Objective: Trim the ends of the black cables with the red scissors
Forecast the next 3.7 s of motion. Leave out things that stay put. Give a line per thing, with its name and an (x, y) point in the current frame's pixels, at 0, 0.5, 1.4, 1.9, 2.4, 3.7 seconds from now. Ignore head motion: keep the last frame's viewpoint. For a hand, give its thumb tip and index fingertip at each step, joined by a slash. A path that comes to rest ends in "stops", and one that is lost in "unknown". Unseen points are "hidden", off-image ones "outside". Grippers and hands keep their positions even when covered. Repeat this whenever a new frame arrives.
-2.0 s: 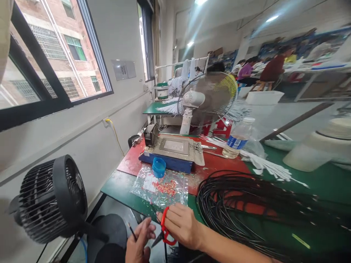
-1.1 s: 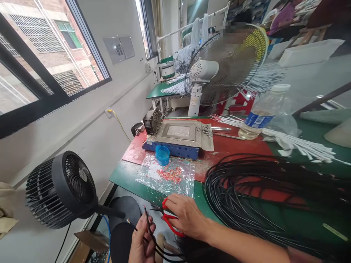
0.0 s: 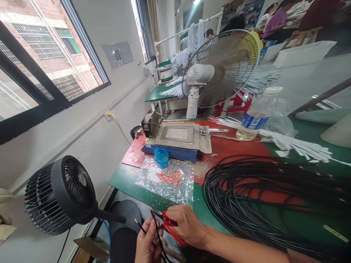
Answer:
red-handled scissors: (168, 223) (170, 227) (171, 227) (169, 227) (170, 225) (171, 231)
single black cable: (160, 240) (160, 241) (156, 242) (155, 238) hidden (155, 245)
right hand: (167, 224)/(173, 229) (165, 230)/(176, 234) (167, 231)/(177, 236) (162, 232)/(173, 238) (162, 226)/(169, 239) (163, 237)/(172, 246)

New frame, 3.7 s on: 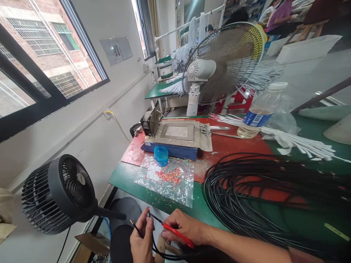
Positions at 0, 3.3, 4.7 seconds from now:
right hand: (163, 236)/(172, 245) (161, 224)/(170, 244) (160, 230)/(176, 238)

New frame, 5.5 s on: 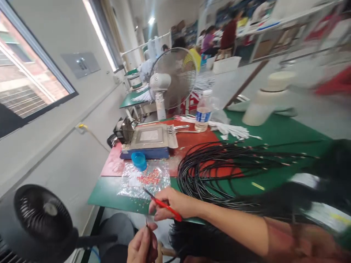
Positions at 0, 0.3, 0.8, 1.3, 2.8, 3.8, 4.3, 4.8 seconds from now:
red-handled scissors: (161, 205) (153, 211) (151, 230) (152, 226) (158, 212) (158, 215) stops
single black cable: (150, 245) (149, 261) (143, 255) (147, 255) (151, 227) stops
left hand: (148, 231)/(156, 233) (146, 229)/(150, 231) (129, 224)/(131, 223) (136, 222)/(136, 221) (148, 219)/(152, 222) stops
right hand: (157, 217)/(153, 214) (145, 224)/(147, 224) (145, 247)/(156, 235) (144, 233)/(159, 234) (146, 211)/(155, 223) (146, 213)/(154, 226) stops

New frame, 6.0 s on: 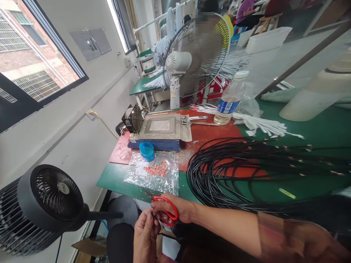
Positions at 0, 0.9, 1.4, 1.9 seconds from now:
red-handled scissors: (162, 207) (162, 207) (153, 230) (158, 153)
single black cable: (156, 221) (155, 220) (156, 245) (165, 190)
left hand: (151, 212)/(155, 214) (149, 211)/(153, 213) (142, 210)/(143, 207) (131, 202)/(133, 198)
right hand: (151, 203)/(159, 218) (151, 203)/(160, 219) (151, 229)/(150, 225) (148, 153)/(151, 155)

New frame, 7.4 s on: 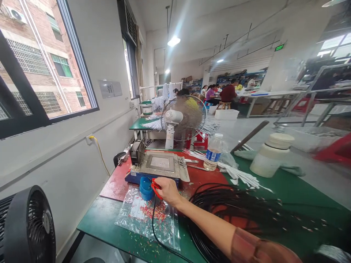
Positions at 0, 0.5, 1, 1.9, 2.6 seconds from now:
red-handled scissors: (156, 188) outside outside outside (161, 248)
single black cable: (153, 223) outside outside outside outside
left hand: (110, 218)/(107, 214) (139, 252)/(146, 245) outside/(132, 260) outside/(132, 262) outside
right hand: (155, 185)/(159, 191) outside outside outside (153, 259)/outside

